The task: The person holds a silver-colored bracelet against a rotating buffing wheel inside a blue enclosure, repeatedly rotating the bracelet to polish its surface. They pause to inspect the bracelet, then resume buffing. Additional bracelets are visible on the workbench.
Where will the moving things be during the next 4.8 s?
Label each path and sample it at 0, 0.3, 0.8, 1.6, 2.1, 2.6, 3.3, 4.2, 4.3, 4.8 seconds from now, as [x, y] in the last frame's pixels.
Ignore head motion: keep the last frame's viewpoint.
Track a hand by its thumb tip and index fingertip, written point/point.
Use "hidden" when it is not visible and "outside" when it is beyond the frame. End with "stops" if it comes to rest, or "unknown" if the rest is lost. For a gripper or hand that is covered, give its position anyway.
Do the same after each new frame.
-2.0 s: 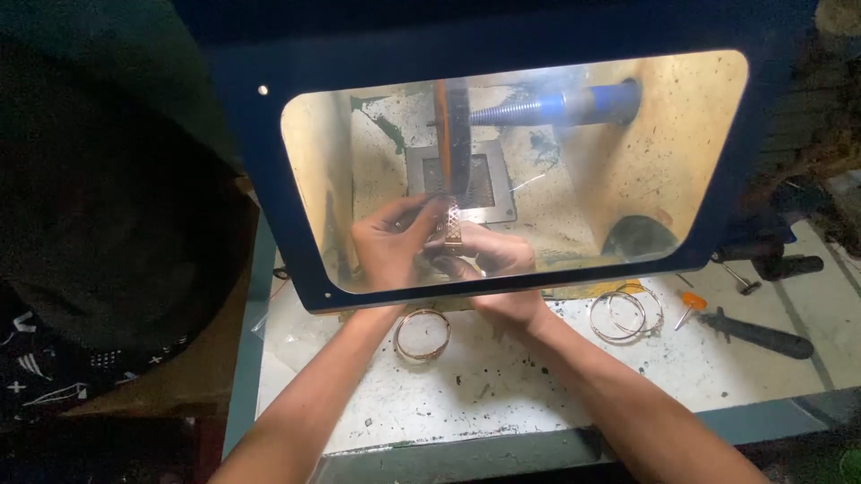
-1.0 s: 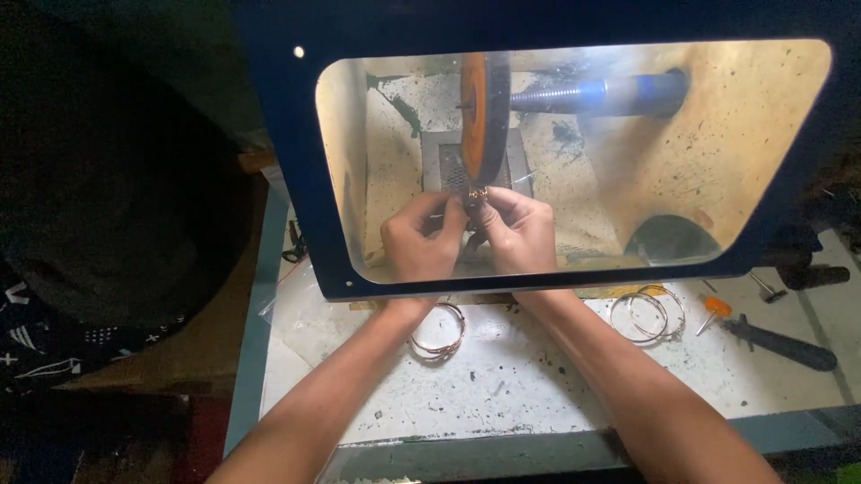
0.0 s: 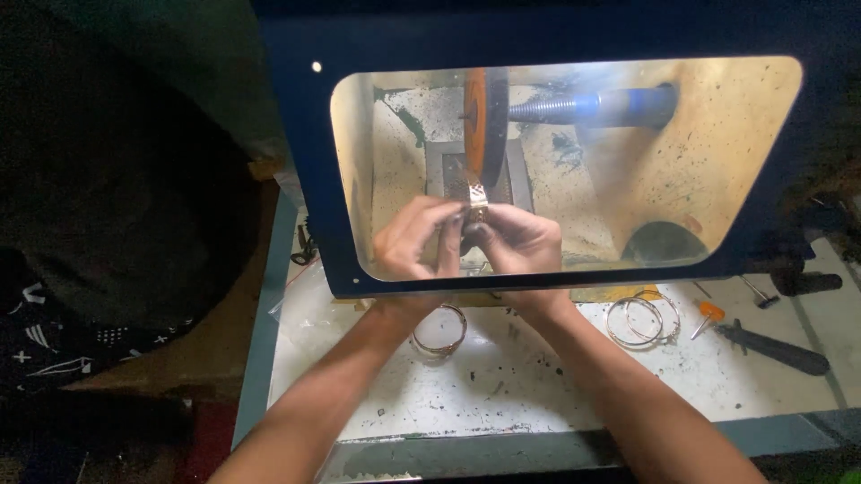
wide openwork metal bracelet: [476, 211] [484, 215] [478, 212] [475, 215] [481, 219] [481, 236] [469, 222] [475, 212] [474, 213] [464, 211]
left hand: [456, 209]/[468, 205] [470, 224]/[476, 223] [457, 195]/[469, 198] [458, 200]/[470, 202] [476, 217]/[471, 210] [462, 245]/[465, 221] [459, 211]/[449, 190] [460, 202]/[453, 185] [456, 198]/[450, 187] [446, 193]/[441, 182]
right hand: [458, 218]/[451, 210] [469, 234]/[463, 218] [459, 217]/[459, 190] [468, 213]/[459, 200] [463, 224]/[457, 229] [503, 248]/[488, 248] [478, 227]/[471, 201] [489, 200]/[476, 186] [485, 202]/[474, 185] [477, 201]/[462, 186]

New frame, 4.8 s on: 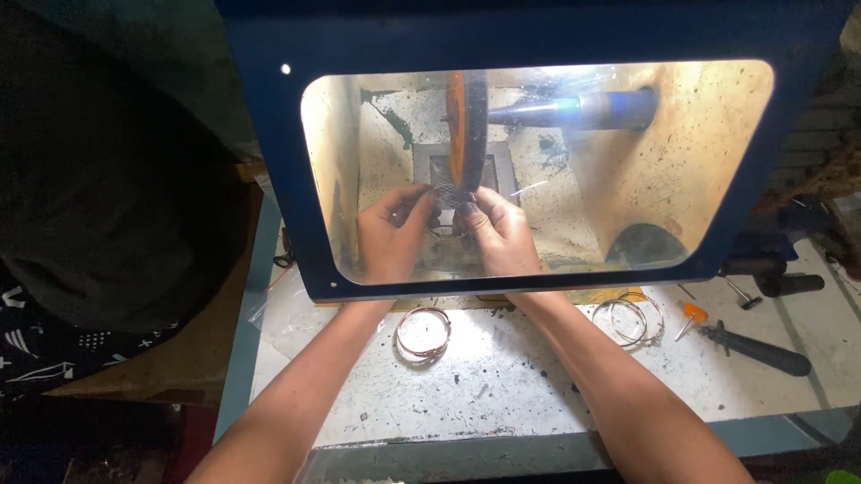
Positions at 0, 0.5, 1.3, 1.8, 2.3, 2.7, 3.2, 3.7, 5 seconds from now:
left hand: [433, 195]/[429, 183] [454, 206]/[447, 195] [437, 199]/[437, 189] [440, 199]/[437, 187] [431, 194]/[430, 183] [427, 190]/[429, 182] [444, 204]/[447, 189] [448, 196]/[448, 189] [461, 199]/[460, 191]
right hand: [465, 203]/[450, 188] [465, 223]/[465, 201] [459, 215]/[457, 194] [467, 207]/[459, 194] [461, 206]/[454, 194] [460, 213]/[453, 195] [466, 223]/[474, 208] [466, 213]/[463, 195] [452, 228]/[449, 215]

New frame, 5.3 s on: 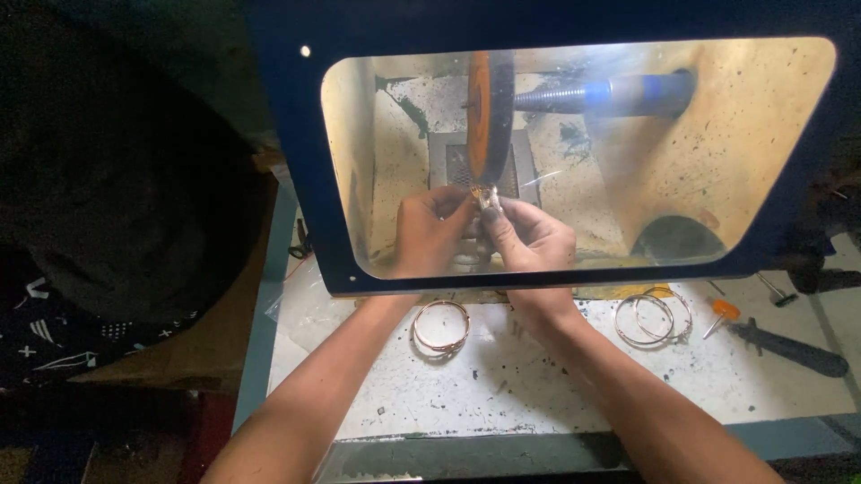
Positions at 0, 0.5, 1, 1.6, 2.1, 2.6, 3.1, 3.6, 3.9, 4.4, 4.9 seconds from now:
wide openwork metal bracelet: [484, 207] [474, 203] [464, 209] [481, 213] [479, 216] [477, 213] [478, 210] [481, 210] [494, 205] [486, 205] [479, 203]
left hand: [488, 205]/[486, 198] [471, 197]/[470, 192] [461, 187]/[459, 180] [478, 190]/[470, 178] [475, 188]/[465, 183] [479, 194]/[472, 192] [482, 190]/[473, 188] [480, 189]/[474, 180] [481, 193]/[480, 182] [475, 192]/[476, 188] [470, 190]/[468, 187]
right hand: [480, 204]/[472, 198] [466, 194]/[461, 191] [441, 236]/[445, 218] [463, 217]/[455, 208] [471, 203]/[464, 206] [467, 191]/[463, 205] [468, 197]/[462, 202] [469, 230]/[463, 218] [494, 211]/[480, 208] [481, 196]/[468, 210] [471, 191]/[462, 211]

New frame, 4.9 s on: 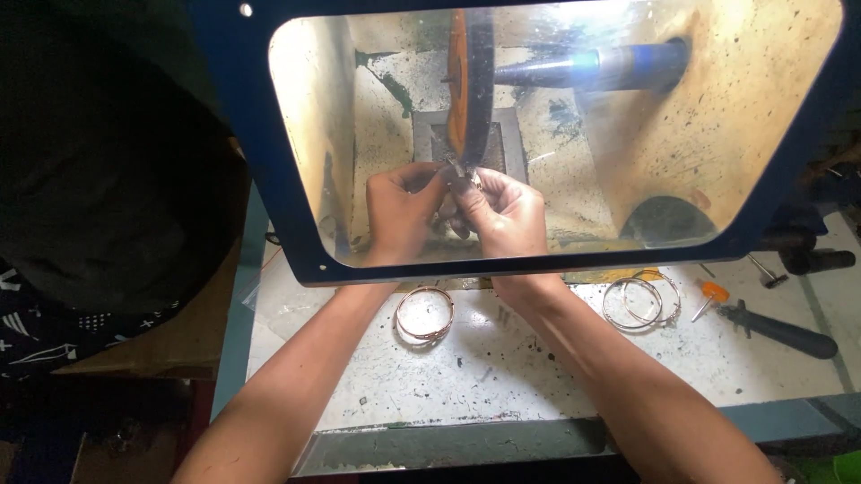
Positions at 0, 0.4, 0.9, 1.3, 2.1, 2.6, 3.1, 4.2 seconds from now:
left hand: [453, 172]/[452, 168] [459, 173]/[459, 165] [449, 164]/[445, 156] [435, 170]/[427, 150] [436, 177]/[434, 156] [433, 172]/[427, 154] [436, 172]/[431, 151] [447, 180]/[436, 154]
right hand: [452, 173]/[443, 194] [454, 182]/[445, 187] [453, 178]/[445, 191] [449, 215]/[447, 212] [474, 167]/[456, 178] [462, 165]/[444, 177] [466, 162]/[451, 178] [473, 204]/[466, 193]

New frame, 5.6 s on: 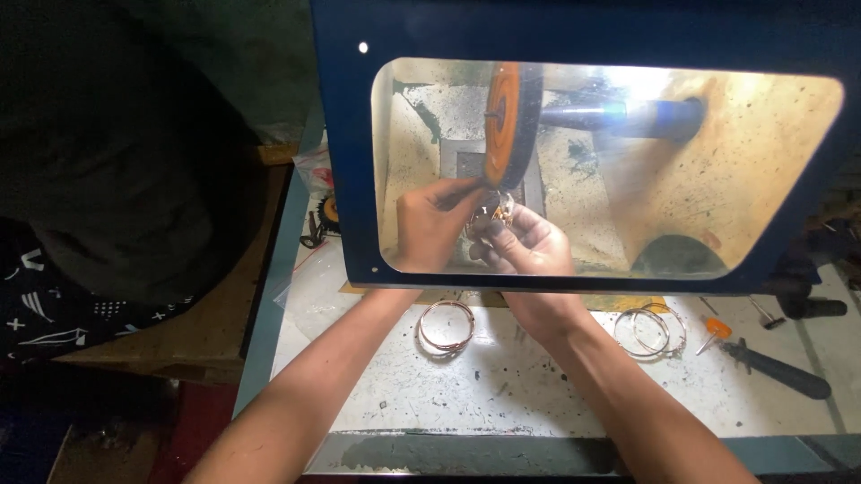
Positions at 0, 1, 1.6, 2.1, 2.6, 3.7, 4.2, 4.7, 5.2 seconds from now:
wide openwork metal bracelet: [495, 211] [485, 210] [493, 211] [479, 201] [481, 201] [481, 221] [490, 207] [502, 210] [501, 208]
left hand: [489, 189]/[484, 178] [473, 182]/[477, 171] [484, 193]/[480, 183] [476, 186]/[470, 179] [476, 187]/[474, 178] [475, 192]/[478, 185] [478, 193]/[477, 184] [486, 196]/[483, 185] [485, 193]/[479, 183]
right hand: [488, 219]/[482, 213] [464, 238]/[464, 220] [477, 220]/[475, 205] [466, 204]/[465, 193] [470, 202]/[467, 189] [462, 261]/[464, 235] [493, 220]/[481, 209] [495, 224]/[490, 213] [490, 212]/[487, 205]

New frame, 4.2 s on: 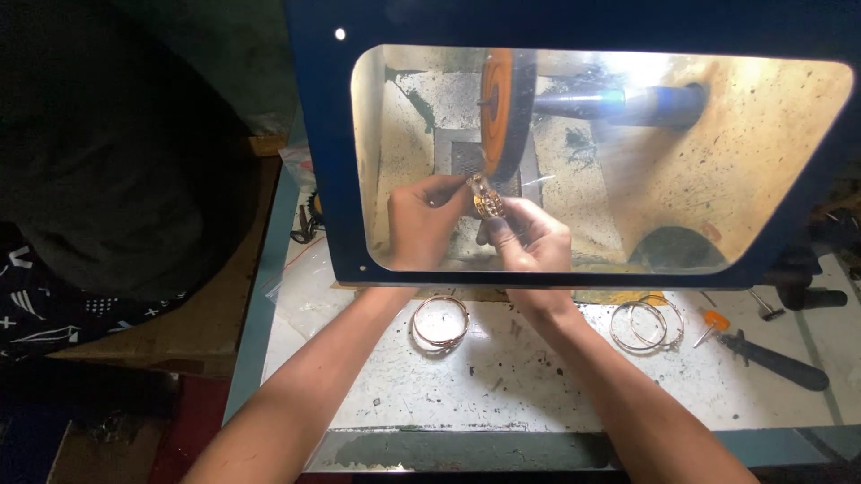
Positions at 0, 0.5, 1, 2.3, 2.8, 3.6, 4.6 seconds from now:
left hand: [474, 185]/[472, 176] [482, 188]/[479, 177] [481, 185]/[475, 174] [464, 171]/[454, 157] [482, 181]/[472, 174] [488, 183]/[478, 173] [469, 180]/[466, 168]
right hand: [489, 214]/[476, 203] [490, 217]/[485, 207] [486, 205]/[483, 198] [464, 216]/[460, 208] [492, 195]/[475, 206] [491, 218]/[482, 219] [488, 198]/[476, 206]

